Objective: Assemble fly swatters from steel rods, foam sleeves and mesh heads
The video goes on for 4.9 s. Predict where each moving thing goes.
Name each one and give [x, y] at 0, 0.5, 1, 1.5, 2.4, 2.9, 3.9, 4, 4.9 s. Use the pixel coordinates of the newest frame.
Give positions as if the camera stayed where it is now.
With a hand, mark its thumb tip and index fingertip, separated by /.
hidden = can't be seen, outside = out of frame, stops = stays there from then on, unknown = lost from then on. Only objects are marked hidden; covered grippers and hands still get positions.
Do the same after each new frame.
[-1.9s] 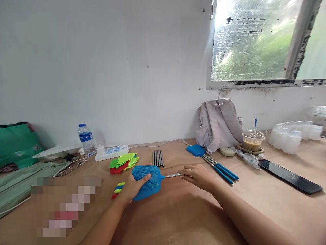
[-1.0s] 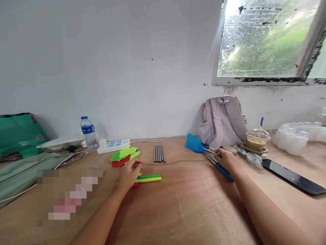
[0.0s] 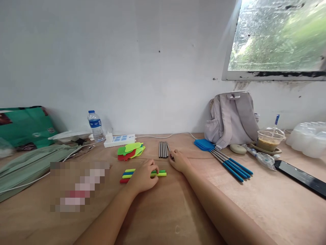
steel rod: [170, 151] [177, 151] [187, 151] [200, 147] [192, 148] [185, 155] [200, 150] [196, 151] [184, 161]
yellow foam sleeve: [158, 175] [158, 175] [160, 176] [164, 173] [180, 180] [179, 184] [194, 179] [193, 179] hidden
yellow mesh swatter head: [133, 146] [133, 146] [133, 146] [133, 146] [133, 146] [135, 146] [135, 150] [136, 146] [156, 168]
left hand: [154, 176]/[158, 175] [156, 178]/[161, 176] [161, 178]/[165, 177] [165, 170]/[167, 170] [180, 182]/[183, 174] [131, 151]/[131, 144] [131, 154]/[134, 152] [131, 147]/[132, 144] [154, 158]/[149, 155]
right hand: [170, 158]/[170, 157] [180, 156]/[180, 156] [192, 157]/[189, 161] [193, 152]/[192, 154] [182, 166]/[179, 167] [179, 174]/[178, 177] [195, 156]/[189, 156] [193, 157]/[187, 158] [192, 162]/[191, 165]

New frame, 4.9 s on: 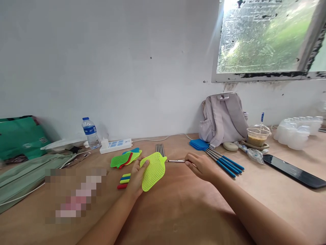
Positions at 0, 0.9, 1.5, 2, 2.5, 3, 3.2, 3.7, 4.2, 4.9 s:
steel rod: [177, 161] [178, 160] [182, 165] [181, 167] [188, 160] [196, 153] [202, 146] [207, 152] stops
yellow foam sleeve: hidden hidden [216, 157] [212, 160] [214, 164] [216, 167] [223, 168] [214, 157] [216, 160] [219, 165]
yellow mesh swatter head: [153, 171] [154, 172] [155, 175] [155, 176] [164, 166] [179, 141] [188, 134] [197, 142] stops
left hand: [150, 161]/[145, 158] [153, 162]/[148, 160] [158, 166]/[147, 158] [158, 166]/[149, 159] [138, 158]/[142, 156] [134, 160]/[134, 160] [133, 161]/[135, 161] [138, 165]/[140, 166] [146, 172]/[151, 171] [155, 178]/[160, 177]
right hand: [186, 163]/[186, 165] [188, 161]/[188, 162] [188, 166]/[191, 166] [186, 169]/[188, 168] [195, 156]/[191, 155] [204, 154]/[204, 157] [208, 154]/[208, 153] [215, 158]/[211, 156] [206, 157]/[202, 156] [167, 163]/[164, 158]

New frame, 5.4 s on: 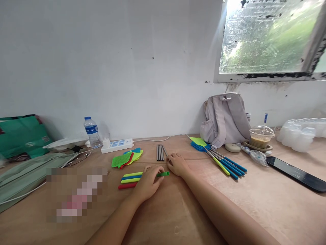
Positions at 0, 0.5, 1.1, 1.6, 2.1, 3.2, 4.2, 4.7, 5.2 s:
steel rod: [166, 152] [172, 154] [175, 148] [180, 142] [171, 144] [166, 152] [169, 152] [178, 152] [187, 154]
green foam sleeve: [163, 174] [162, 170] [165, 173] [166, 173] [167, 171] [168, 175] [166, 176] [169, 176] [178, 175]
left hand: [161, 178]/[165, 177] [162, 172]/[161, 162] [164, 177]/[164, 164] [164, 178]/[164, 164] [164, 178]/[165, 164] [156, 175]/[157, 171] unknown
right hand: [168, 163]/[167, 160] [179, 159]/[181, 159] [186, 154]/[182, 155] [171, 151]/[170, 151] [165, 161]/[165, 162] [161, 163]/[164, 167] [163, 163]/[166, 166] [170, 160]/[172, 161] unknown

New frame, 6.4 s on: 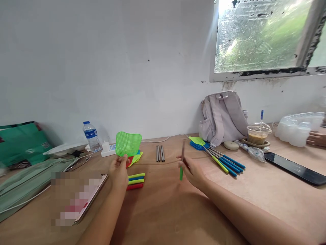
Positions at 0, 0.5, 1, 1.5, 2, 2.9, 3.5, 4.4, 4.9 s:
steel rod: [183, 151] [162, 171] [162, 170] [164, 172] [165, 171] [167, 169] [203, 152] [201, 154] [204, 152]
green foam sleeve: [181, 172] [177, 179] [178, 180] [178, 182] [179, 180] [179, 177] hidden hidden hidden
green mesh swatter head: [128, 144] [132, 157] [138, 157] [139, 156] [140, 155] [143, 154] [194, 142] [190, 143] [193, 142]
left hand: [126, 155]/[124, 154] [143, 160]/[140, 157] [150, 161]/[147, 160] [154, 164]/[153, 163] [156, 164]/[156, 164] [160, 167]/[158, 162] [142, 163]/[139, 161] [128, 164]/[127, 163] [128, 164]/[127, 163]
right hand: [180, 164]/[176, 162] [170, 181]/[166, 174] [171, 181]/[165, 175] [171, 180]/[166, 176] [171, 180]/[167, 177] [175, 177]/[171, 172] [205, 156]/[202, 155] [203, 158]/[204, 149] [205, 157]/[204, 150]

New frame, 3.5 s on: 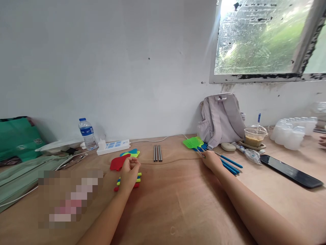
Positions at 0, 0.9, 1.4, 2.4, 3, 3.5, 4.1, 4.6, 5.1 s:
steel rod: [201, 153] [199, 155] [202, 153] [193, 156] stops
green mesh swatter head: [192, 143] [188, 144] [191, 143] [181, 148] stops
steel rod: [161, 153] [161, 153] [161, 153] [161, 153] [161, 153] [161, 154] [174, 154] [186, 167] [191, 166]
red foam sleeve: [133, 186] [133, 186] [133, 186] [133, 186] [133, 186] [133, 186] [135, 184] [147, 194] [162, 181]
left hand: [139, 162]/[137, 160] [125, 164]/[124, 162] [125, 163]/[124, 162] [132, 171]/[135, 173] [128, 170]/[132, 168] [131, 179]/[133, 181] [132, 187]/[137, 185] [146, 197]/[150, 195] [163, 176]/[159, 165]
right hand: [203, 156]/[200, 156] [201, 159]/[202, 150] [203, 158]/[202, 150] [193, 157]/[190, 158] [162, 167]/[160, 159] [163, 162]/[163, 159] [179, 157]/[180, 161] [178, 170]/[178, 172] [177, 174]/[174, 173]

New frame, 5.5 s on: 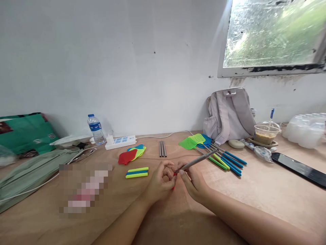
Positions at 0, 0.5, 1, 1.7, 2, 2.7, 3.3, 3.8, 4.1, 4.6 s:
steel rod: [197, 161] [179, 158] [182, 158] [191, 154] [193, 152] [172, 162] [165, 165] [165, 167] [166, 169] [169, 169]
red foam sleeve: [174, 181] [174, 182] [182, 181] [185, 179] [191, 180] [181, 175] [180, 176] [182, 178] stops
red mesh swatter head: [127, 157] [130, 155] [128, 156] [132, 154] [134, 144] [146, 141] [138, 151] [136, 152] [137, 151] [142, 152]
left hand: [178, 177]/[174, 167] [128, 158]/[130, 154] [128, 163]/[128, 161] [125, 160]/[128, 159] [129, 152]/[128, 149] [150, 156]/[150, 154] [149, 158]/[147, 156] [151, 158]/[148, 157] [151, 160]/[150, 159] [157, 162]/[155, 161]
right hand: [181, 171]/[177, 170] [176, 174]/[173, 177] [183, 171]/[179, 180] [188, 167]/[184, 172] [193, 163]/[186, 171] [178, 177]/[175, 176] [178, 179]/[175, 173] [178, 180]/[175, 174] stops

